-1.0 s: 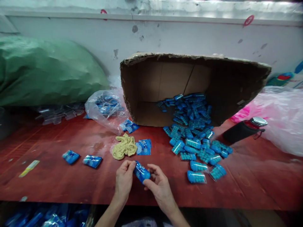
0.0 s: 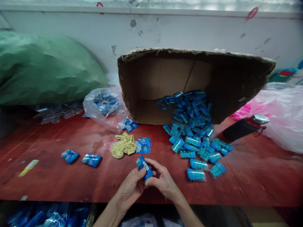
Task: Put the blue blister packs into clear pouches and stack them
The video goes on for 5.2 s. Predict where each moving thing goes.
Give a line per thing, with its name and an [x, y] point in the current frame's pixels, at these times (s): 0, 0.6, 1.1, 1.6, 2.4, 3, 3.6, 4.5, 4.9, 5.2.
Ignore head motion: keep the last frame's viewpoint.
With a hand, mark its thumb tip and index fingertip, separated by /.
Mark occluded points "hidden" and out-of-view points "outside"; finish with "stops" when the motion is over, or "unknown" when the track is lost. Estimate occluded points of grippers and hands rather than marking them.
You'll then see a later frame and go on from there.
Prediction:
blue pack in printed sleeve: [144, 168] [136, 168] [121, 166] [90, 142] stops
blue printed plastic sleeve: hidden hidden hidden hidden [143, 146] [143, 159] [144, 161] [136, 164] stops
blue blister pack: [196, 175] [196, 175] [196, 175] [196, 175] [196, 175] [196, 175] [196, 175] [161, 156] [149, 165] [149, 167]
left hand: [146, 168]/[150, 166] [137, 167]/[139, 165] [122, 165]/[122, 164] [120, 152]/[114, 144] [137, 157]/[134, 153] [144, 160]/[144, 159] [145, 165]/[143, 165] [135, 164]/[135, 168] stops
right hand: [144, 183]/[144, 159] [144, 170]/[142, 157] [141, 163]/[138, 156] [123, 150]/[122, 139] [149, 153]/[147, 155] [147, 159]/[145, 162] [160, 163]/[159, 165] [161, 162]/[159, 152] [152, 171]/[150, 162] [152, 174]/[148, 166]

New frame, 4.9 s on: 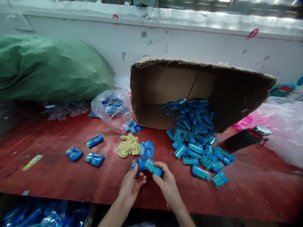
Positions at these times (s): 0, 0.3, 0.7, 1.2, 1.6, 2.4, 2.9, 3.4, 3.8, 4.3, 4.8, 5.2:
blue printed plastic sleeve: [138, 165] [138, 165] [139, 167] [141, 168] [147, 171] [145, 168] [142, 169] [145, 172] [147, 173] [145, 172] [107, 148] [107, 148]
blue blister pack: [153, 168] [153, 170] [151, 172] [147, 174] [150, 177] [147, 170] [144, 170] [146, 174] [147, 174] [146, 172] [107, 148] [107, 148]
left hand: [139, 164]/[139, 169] [139, 165]/[138, 170] [140, 165]/[140, 168] [142, 168]/[145, 168] [147, 172]/[152, 170] [147, 169]/[151, 172] [145, 167]/[146, 170] [147, 171]/[152, 170] [150, 169]/[154, 172] [146, 171]/[151, 171] [120, 151]/[118, 145] [130, 149]/[128, 142]
right hand: [156, 175]/[154, 165] [155, 177]/[152, 169] [153, 178]/[152, 166] [150, 182]/[148, 168] [151, 195]/[149, 162] [151, 178]/[149, 168] [149, 179]/[150, 172] [149, 186]/[150, 165] [148, 183]/[151, 166] [150, 180]/[149, 166] [131, 154]/[132, 141] [136, 148]/[133, 140]

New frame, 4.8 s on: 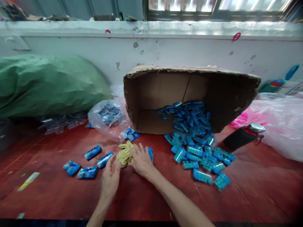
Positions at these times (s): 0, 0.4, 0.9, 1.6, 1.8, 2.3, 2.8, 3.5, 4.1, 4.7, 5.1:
blue printed plastic sleeve: hidden hidden [145, 156] [144, 171] [143, 171] [143, 170] [145, 171] [142, 174] [145, 175] [145, 176] [147, 178]
blue blister pack: [190, 165] [190, 165] [190, 165] [190, 165] [190, 165] [190, 165] [190, 165] [163, 165] stops
left hand: [119, 162]/[117, 155] [130, 158]/[127, 151] [132, 159]/[127, 153] [145, 168]/[145, 168] [143, 167]/[144, 166] [144, 166]/[143, 165] [145, 167]/[145, 171] [141, 170]/[141, 176] [144, 173]/[145, 177] [144, 174]/[145, 178] [146, 174]/[147, 178]
right hand: [131, 163]/[131, 149] [135, 156]/[132, 149] [150, 160]/[147, 160] [147, 168]/[147, 173] [146, 167]/[145, 172] [145, 166]/[144, 169] [157, 164]/[155, 171] [163, 164]/[162, 157] [153, 172]/[150, 173] [153, 175]/[151, 175] [150, 179]/[148, 175]

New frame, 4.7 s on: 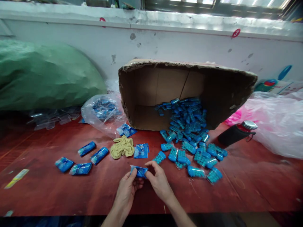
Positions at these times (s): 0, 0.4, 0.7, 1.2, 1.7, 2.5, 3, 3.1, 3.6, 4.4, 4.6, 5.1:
blue blister pack: [159, 158] [159, 158] [159, 158] [153, 165] [153, 168] [152, 171] [152, 170] [152, 170] [150, 174] [150, 174] [150, 175] [141, 178]
left hand: [139, 169]/[139, 174] [140, 170]/[141, 174] [139, 169]/[140, 174] [136, 169]/[136, 173] [136, 168]/[138, 172] [135, 166]/[137, 169] [134, 165]/[136, 169] [133, 166]/[136, 168] [132, 166]/[134, 167] [134, 166]/[135, 168] [137, 167]/[138, 168] [138, 169]/[142, 164]
right hand: [148, 170]/[146, 170] [144, 174]/[143, 170] [147, 169]/[146, 176] [152, 166]/[154, 162] [156, 165]/[154, 164] [154, 169]/[152, 167] [153, 170]/[151, 167] [153, 170]/[152, 167] [151, 172]/[150, 170] [151, 172]/[150, 171] [148, 175]/[146, 172] [146, 184]/[145, 165]

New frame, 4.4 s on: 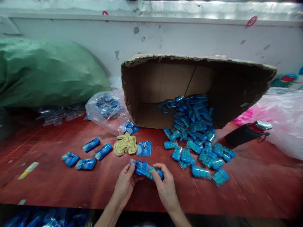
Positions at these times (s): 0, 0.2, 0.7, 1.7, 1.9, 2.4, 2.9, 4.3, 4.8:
blue printed plastic sleeve: [139, 168] [143, 168] [140, 170] [143, 168] [144, 169] [143, 170] [146, 174] [94, 164] [90, 166]
blue blister pack: [153, 173] [153, 173] [144, 176] [145, 170] [145, 170] [144, 171] [146, 174] [94, 164] [90, 166]
left hand: [137, 164]/[138, 166] [140, 165]/[141, 165] [141, 167]/[144, 162] [146, 168]/[147, 167] [145, 169]/[143, 164] [142, 166]/[143, 166] [145, 172]/[149, 166] [73, 174]/[71, 167] [81, 174]/[79, 168]
right hand: [154, 171]/[152, 169] [150, 173]/[148, 171] [148, 183]/[148, 164] [151, 178]/[150, 170] [150, 178]/[150, 173] [150, 177]/[150, 171] [148, 188]/[151, 162] [110, 168]/[110, 163] [94, 169]/[94, 165]

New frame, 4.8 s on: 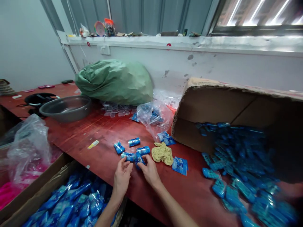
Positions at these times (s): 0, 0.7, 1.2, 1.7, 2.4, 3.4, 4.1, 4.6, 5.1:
blue printed plastic sleeve: [140, 160] [157, 177] [161, 180] [163, 186] [164, 189] [148, 171] [122, 165] stops
blue blister pack: [140, 160] [157, 177] [161, 180] [163, 186] [164, 189] [148, 171] [122, 165] stops
left hand: [132, 164]/[128, 158] [157, 173]/[156, 173] [161, 177]/[160, 180] [166, 187]/[165, 187] [161, 181]/[160, 185] [148, 172]/[145, 179] [144, 151]/[141, 141] [163, 157]/[160, 148] [170, 170]/[167, 160]
right hand: [140, 164]/[139, 161] [161, 184]/[161, 172] [164, 189]/[163, 176] [167, 190]/[164, 190] [165, 195]/[166, 181] [158, 180]/[154, 189] [166, 163]/[168, 151] [171, 163]/[170, 153] [180, 179]/[179, 169]

